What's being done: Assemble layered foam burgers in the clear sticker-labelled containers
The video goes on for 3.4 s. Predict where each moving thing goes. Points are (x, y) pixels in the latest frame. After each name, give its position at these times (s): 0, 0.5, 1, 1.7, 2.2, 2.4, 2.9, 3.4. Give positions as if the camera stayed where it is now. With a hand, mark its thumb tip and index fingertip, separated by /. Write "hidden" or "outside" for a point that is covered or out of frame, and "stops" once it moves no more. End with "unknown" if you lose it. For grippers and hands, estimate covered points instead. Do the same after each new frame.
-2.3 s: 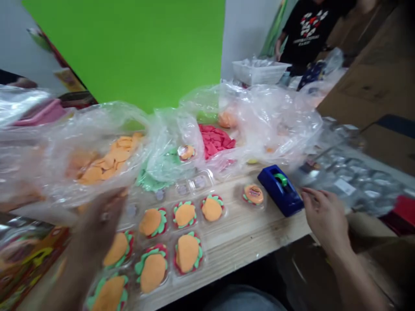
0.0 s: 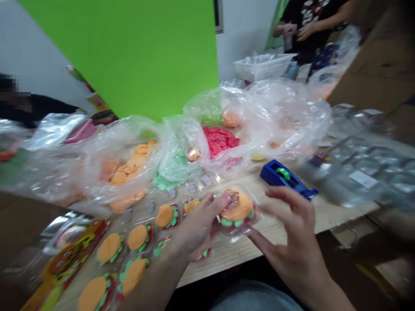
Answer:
foam burger in clear sticker-labelled container: (236, 210) (34, 234) (36, 280) stops
foam burger in clear sticker-labelled container: (219, 204) (219, 204) (219, 204) (220, 203) (229, 203) (226, 207) (219, 220) (221, 239)
left hand: (232, 197)/(240, 196) (39, 239)/(19, 241) (41, 266)/(13, 290) (207, 176)/(209, 174) (235, 224)/(230, 183) (229, 224)/(233, 201) (197, 220)/(196, 196) (205, 244)/(205, 213)

